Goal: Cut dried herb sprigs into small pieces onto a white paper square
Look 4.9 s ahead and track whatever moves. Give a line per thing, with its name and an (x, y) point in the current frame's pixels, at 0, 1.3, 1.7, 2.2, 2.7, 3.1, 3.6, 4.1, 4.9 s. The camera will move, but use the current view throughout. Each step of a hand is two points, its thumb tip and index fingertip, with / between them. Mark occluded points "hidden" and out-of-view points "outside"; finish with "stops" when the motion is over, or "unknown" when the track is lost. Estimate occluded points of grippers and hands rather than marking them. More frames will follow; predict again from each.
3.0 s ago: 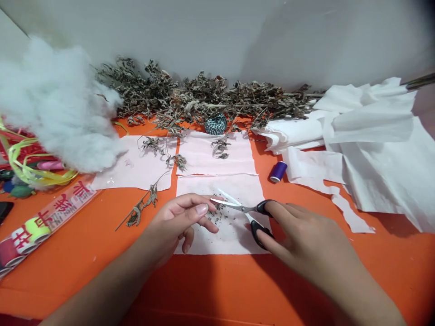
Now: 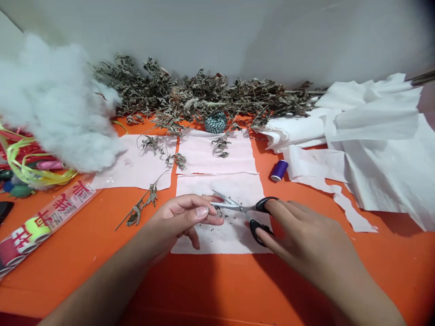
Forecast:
black-handled scissors: (244, 210) (244, 211) (228, 223) (224, 227) stops
small dried herb sprig: (217, 211) (214, 209) (205, 207) (205, 211) stops
left hand: (210, 209)/(213, 217) (210, 209)/(208, 202) (205, 205)/(194, 196) (208, 211)/(192, 208) (208, 209)/(191, 208) (207, 210)/(191, 209) (206, 210)/(190, 211) stops
right hand: (261, 222)/(268, 218) (248, 224)/(257, 217) (233, 244)/(244, 240) (223, 251)/(241, 251) (226, 243)/(242, 251) (222, 250)/(240, 250) (219, 251)/(237, 251) (218, 251)/(237, 249) (222, 245)/(238, 249)

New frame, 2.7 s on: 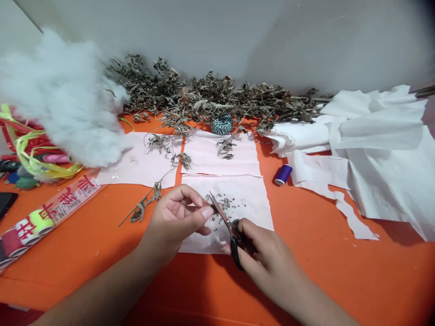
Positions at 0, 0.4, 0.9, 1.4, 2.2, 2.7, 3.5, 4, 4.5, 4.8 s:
black-handled scissors: (228, 226) (228, 227) (227, 227) (227, 227) (229, 227) (229, 226) (228, 227) (236, 230) (238, 234) (238, 234)
small dried herb sprig: (214, 209) (215, 211) (215, 211) (215, 211) (215, 210) (216, 211) (214, 212) (216, 218) (219, 224) (218, 223)
left hand: (216, 209)/(198, 208) (215, 210)/(199, 208) (213, 210)/(198, 210) (213, 210)/(199, 211) (214, 209)/(198, 211) (215, 208)/(198, 212) (215, 208)/(198, 211) (221, 215)/(202, 204) (219, 228)/(212, 206) (222, 225)/(210, 214)
right hand: (230, 244)/(246, 252) (226, 250)/(244, 252) (223, 251)/(241, 252) (222, 252)/(241, 250) (226, 246)/(242, 250) (226, 246)/(243, 251) (224, 248)/(242, 252) (232, 255)/(251, 251) (237, 258)/(255, 252) (240, 252)/(260, 254)

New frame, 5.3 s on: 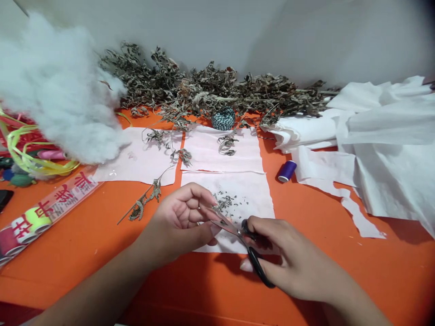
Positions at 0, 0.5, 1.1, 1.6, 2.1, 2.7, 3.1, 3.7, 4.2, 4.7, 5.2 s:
black-handled scissors: (240, 235) (241, 235) (243, 226) (251, 211) (241, 220) (239, 222) (240, 220) (239, 221) (239, 220) (239, 224) (246, 214)
small dried herb sprig: (220, 225) (221, 224) (221, 213) (218, 203) (218, 208) (210, 211) (210, 211) (210, 211) (210, 210) (210, 212) (216, 204)
left hand: (224, 224)/(212, 207) (223, 223)/(212, 205) (223, 215)/(205, 198) (219, 201)/(202, 188) (218, 206)/(206, 191) (219, 211)/(213, 197) (220, 211)/(214, 196) (219, 212)/(211, 199) (219, 212)/(211, 200) (217, 212)/(212, 197) (218, 204)/(205, 187)
right hand: (240, 257)/(259, 253) (242, 259)/(260, 256) (242, 248)/(262, 246) (244, 231)/(268, 235) (247, 237)/(259, 235) (249, 238)/(261, 239) (249, 238)/(261, 240) (246, 235)/(262, 241) (246, 234)/(262, 240) (249, 241)/(260, 242) (250, 227)/(266, 236)

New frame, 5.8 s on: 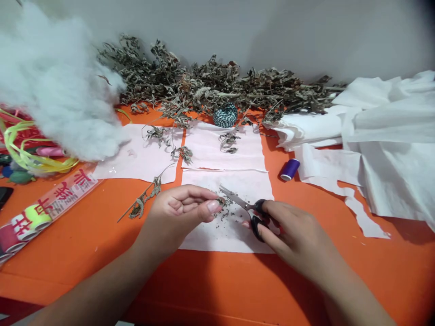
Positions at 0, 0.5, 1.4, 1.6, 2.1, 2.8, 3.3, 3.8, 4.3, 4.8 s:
black-handled scissors: (248, 207) (248, 208) (241, 217) (243, 217) (254, 207) (249, 216) (244, 220) stops
small dried herb sprig: (222, 202) (221, 202) hidden hidden (224, 203) (222, 209) (216, 212) stops
left hand: (222, 202)/(214, 199) (225, 206)/(212, 194) (216, 219)/(230, 211) (217, 212)/(224, 204) (215, 206)/(213, 203) (218, 212)/(217, 188) (214, 215)/(224, 189) (213, 211)/(222, 194) (215, 211)/(224, 195) (218, 211)/(224, 197)
right hand: (257, 219)/(262, 223) (254, 223)/(268, 232) (259, 228)/(268, 235) (261, 230)/(271, 236) (268, 224)/(273, 221) (258, 232)/(264, 226) (258, 237)/(267, 235) (258, 237)/(268, 237) (256, 237)/(267, 237) (255, 231)/(269, 238)

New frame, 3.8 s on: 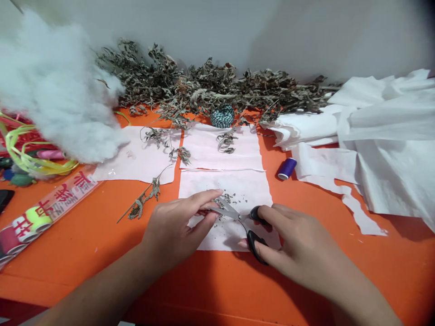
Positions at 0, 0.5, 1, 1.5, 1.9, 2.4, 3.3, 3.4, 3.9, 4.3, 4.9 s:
left hand: (210, 210)/(219, 193) (212, 211)/(221, 195) (216, 210)/(221, 196) (211, 209)/(218, 185) stops

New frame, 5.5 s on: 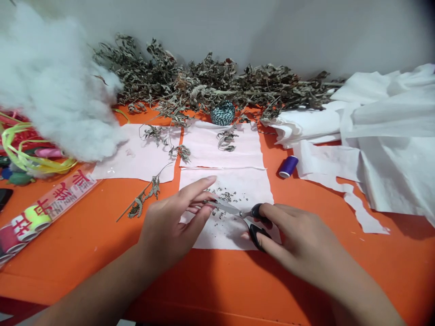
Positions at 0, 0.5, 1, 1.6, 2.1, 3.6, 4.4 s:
small dried herb sprig: (211, 203) (210, 206) (210, 204) (215, 204) (216, 203) (213, 193) (214, 200)
left hand: (205, 206)/(213, 179) (206, 207)/(215, 181) (206, 206)/(213, 177) (209, 206)/(213, 178) (210, 205)/(209, 177) (213, 189)/(209, 194) (216, 197)/(214, 200)
right hand: (256, 229)/(262, 230) (256, 231)/(265, 231) (255, 227)/(265, 231) (257, 223)/(265, 227) (253, 221)/(258, 222) (255, 223)/(260, 224) (237, 239)/(254, 238)

